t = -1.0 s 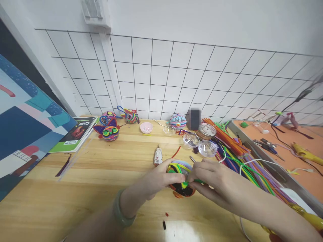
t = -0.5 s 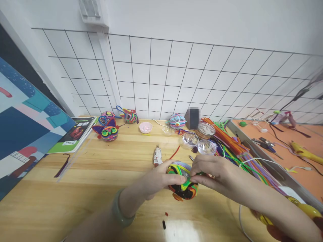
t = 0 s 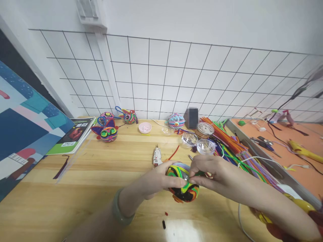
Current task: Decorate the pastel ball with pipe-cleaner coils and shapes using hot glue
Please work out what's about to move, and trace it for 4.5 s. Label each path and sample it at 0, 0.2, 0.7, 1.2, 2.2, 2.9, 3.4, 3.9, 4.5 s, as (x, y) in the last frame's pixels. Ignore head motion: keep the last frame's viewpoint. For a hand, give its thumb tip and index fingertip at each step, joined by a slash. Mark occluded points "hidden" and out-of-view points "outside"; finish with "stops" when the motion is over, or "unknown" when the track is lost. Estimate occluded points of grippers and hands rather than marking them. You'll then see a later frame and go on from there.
pastel ball decorated with colorful pipe cleaners: (183, 182) (182, 182) (182, 181) (183, 181) (182, 183) (181, 179) (181, 179) (181, 177) (180, 175)
left hand: (189, 185)/(188, 171) (189, 189)/(188, 171) (188, 186)/(189, 171) (187, 184)/(189, 172) (188, 196)/(186, 169) (187, 189)/(184, 167) (186, 187)/(184, 166) (186, 188)/(183, 164) (184, 185)/(182, 162)
right hand: (190, 179)/(190, 181) (190, 180)/(190, 183) (189, 177)/(190, 183) (190, 181)/(189, 182) (189, 185)/(188, 187) (196, 175)/(194, 180) (192, 176)/(195, 181) (190, 176)/(195, 180) (188, 176)/(194, 177)

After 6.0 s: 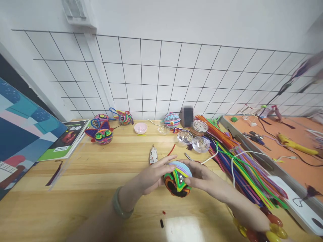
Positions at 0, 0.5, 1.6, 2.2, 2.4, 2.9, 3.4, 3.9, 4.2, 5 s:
pastel ball decorated with colorful pipe cleaners: (178, 179) (178, 178) (175, 174) (173, 173) (173, 174) (173, 173) stops
green pipe cleaner: (183, 183) (183, 181) (190, 168) (176, 175) (176, 176) (175, 174) (174, 173) stops
left hand: (176, 167)/(178, 157) (181, 178)/(178, 156) (178, 173)/(179, 160) (178, 171)/(177, 161) (178, 172)/(179, 163) (177, 169)/(177, 163) (177, 169)/(177, 162) stops
right hand: (183, 179)/(174, 164) (182, 178)/(173, 162) (190, 171)/(185, 172) (179, 175)/(178, 180) (180, 176)/(178, 180) (181, 174)/(178, 177) (180, 175)/(175, 176) (181, 172)/(177, 176) (179, 172)/(176, 177) (179, 173)/(173, 174)

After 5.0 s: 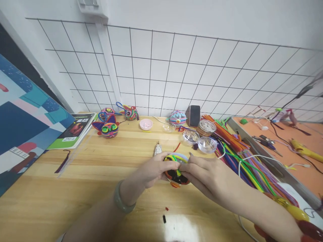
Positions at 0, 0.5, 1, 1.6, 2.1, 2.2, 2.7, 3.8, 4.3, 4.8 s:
pastel ball decorated with colorful pipe cleaners: (178, 169) (177, 169) (177, 168) (178, 170) (168, 155) (163, 148) (155, 139) (165, 149) stops
green pipe cleaner: (180, 170) (179, 171) (189, 167) (182, 168) (184, 144) (177, 135) (166, 121) (181, 128) (182, 129) (183, 131)
left hand: (183, 166)/(184, 159) (184, 167)/(184, 160) (182, 165)/(183, 160) (182, 167)/(184, 161) (170, 150)/(172, 148) (163, 142)/(166, 141) (151, 133)/(155, 131) (165, 145)/(165, 140) (165, 145)/(166, 139) (163, 142)/(167, 140)
right hand: (188, 171)/(180, 171) (186, 169)/(181, 171) (186, 167)/(181, 167) (189, 164)/(184, 170) (214, 168)/(208, 163) (222, 175)/(214, 170) (186, 171)/(182, 168) (167, 138)/(172, 141) (169, 139)/(175, 140) (170, 140)/(175, 141)

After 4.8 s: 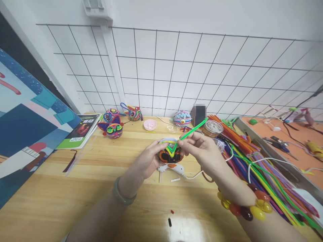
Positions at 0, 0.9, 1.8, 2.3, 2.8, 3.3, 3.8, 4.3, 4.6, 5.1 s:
pastel ball decorated with colorful pipe cleaners: (171, 151) (161, 145) (144, 133) (150, 136) (153, 138) (155, 139) (155, 138) (155, 138) (155, 138) (146, 133)
green pipe cleaner: (189, 132) (173, 125) (157, 112) (168, 119) (173, 123) (176, 124) (175, 123) (175, 123) (175, 123) (160, 112)
white hot glue gun: (168, 167) (168, 167) (173, 158) (203, 165) (198, 169) (197, 169) (196, 169) (197, 169) (197, 171) (175, 186)
left hand: (169, 144)/(172, 141) (159, 137)/(163, 135) (143, 127)/(142, 123) (151, 131)/(148, 125) (155, 133)/(150, 127) (156, 134)/(152, 126) (156, 133)/(152, 126) (157, 133)/(152, 126) (156, 133)/(152, 127) (145, 127)/(143, 123)
right hand: (176, 142)/(182, 143) (187, 153)/(187, 156) (181, 165)/(178, 159) (195, 184)/(192, 189) (189, 183)/(184, 173) (188, 185)/(184, 170) (188, 184)/(184, 170) (188, 183)/(184, 171) (190, 187)/(186, 173) (182, 191)/(174, 183)

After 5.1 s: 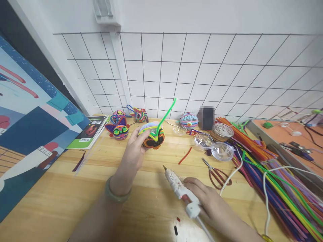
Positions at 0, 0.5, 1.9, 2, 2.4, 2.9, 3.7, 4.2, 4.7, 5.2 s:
pastel ball decorated with colorful pipe cleaners: (152, 136) (170, 149) (179, 159) (179, 160) (181, 162) (183, 163) (184, 166) stops
green pipe cleaner: (166, 115) (193, 134) (217, 152) (217, 152) (216, 148) (216, 148) (212, 152) stops
white hot glue gun: (182, 192) (179, 199) stops
left hand: (151, 130)/(149, 126) (171, 143)/(169, 136) (184, 154)/(179, 144) (184, 156)/(179, 145) (186, 157)/(182, 147) (188, 160)/(185, 148) (191, 170)/(184, 148) (192, 176)/(184, 147) (191, 174)/(184, 148) (191, 174)/(184, 149)
right hand: (189, 198)/(180, 189) (195, 177)/(189, 166) (191, 163)/(190, 167) (191, 163)/(191, 167) (192, 162)/(196, 170) (194, 162)/(195, 167) (193, 166)/(196, 167) (195, 165)/(197, 166) (194, 165)/(198, 168) (193, 165)/(199, 170)

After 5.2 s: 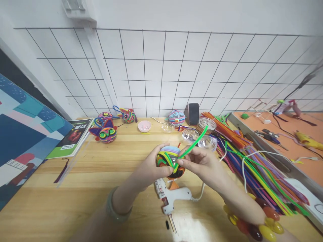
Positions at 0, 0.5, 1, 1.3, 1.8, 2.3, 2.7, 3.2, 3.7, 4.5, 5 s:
pastel ball decorated with colorful pipe cleaners: (170, 162) (171, 162) (171, 163) (171, 164) (171, 164) (170, 162) (170, 163) (171, 163) (172, 167) (178, 159) (177, 160)
green pipe cleaner: (194, 144) (194, 145) (194, 145) (192, 147) (197, 149) (198, 151) (198, 150) (197, 152) (193, 154) (197, 156) (198, 158)
left hand: (175, 170)/(170, 146) (175, 171)/(171, 145) (178, 169)/(172, 147) (177, 172)/(171, 148) (176, 173)/(171, 146) (176, 172)/(171, 145) (176, 172)/(171, 145) (177, 174)/(172, 144) (178, 177)/(168, 140) (176, 163)/(173, 141) (176, 166)/(173, 142)
right hand: (177, 160)/(183, 164) (177, 162)/(183, 164) (176, 163)/(183, 166) (179, 159)/(181, 163) (181, 159)/(184, 160) (183, 160)/(185, 160) (182, 160)/(185, 161) (183, 161)/(186, 161) (183, 163)/(179, 148) (191, 156)/(187, 141) (188, 159)/(187, 143)

